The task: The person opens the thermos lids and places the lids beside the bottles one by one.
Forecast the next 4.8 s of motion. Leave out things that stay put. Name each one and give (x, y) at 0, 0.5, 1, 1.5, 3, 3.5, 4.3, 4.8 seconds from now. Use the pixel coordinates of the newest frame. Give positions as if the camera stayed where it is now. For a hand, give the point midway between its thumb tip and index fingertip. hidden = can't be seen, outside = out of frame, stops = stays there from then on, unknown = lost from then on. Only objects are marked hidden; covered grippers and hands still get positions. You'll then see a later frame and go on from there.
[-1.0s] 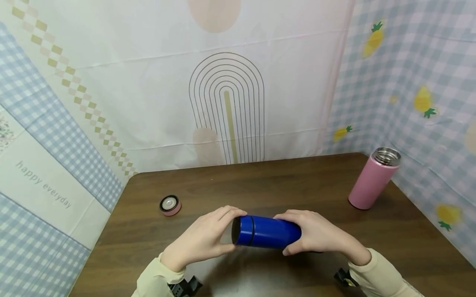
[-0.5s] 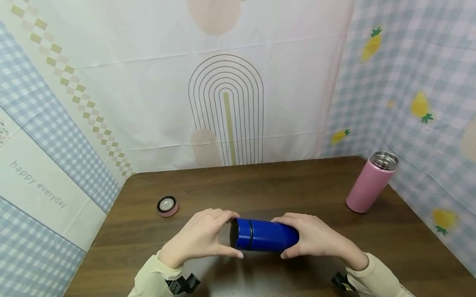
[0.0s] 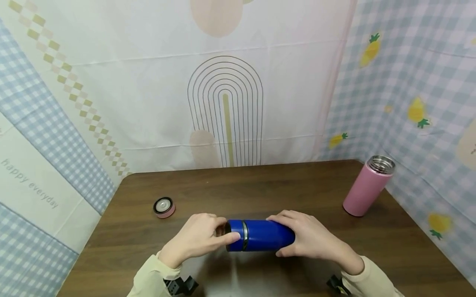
blue thermos lid: (235, 235) (235, 233) (235, 233) (233, 233) (228, 237) (229, 238) (226, 237) (224, 238)
left hand: (232, 236) (240, 227) (239, 234) (237, 234) (234, 237) (235, 238) (231, 237) (226, 239)

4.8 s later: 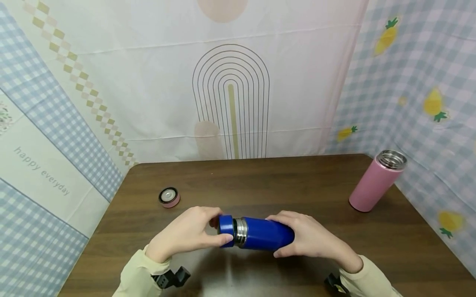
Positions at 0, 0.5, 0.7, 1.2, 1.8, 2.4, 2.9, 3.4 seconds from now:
blue thermos bottle: (266, 234) (269, 228) (270, 226) (272, 225) (275, 224) (284, 208) (316, 184) (329, 183)
blue thermos lid: (227, 230) (207, 207) (194, 192) (189, 192) (193, 201) (189, 204) (188, 206) (187, 207)
left hand: (229, 231) (213, 208) (199, 193) (192, 192) (196, 199) (191, 202) (188, 205) (188, 207)

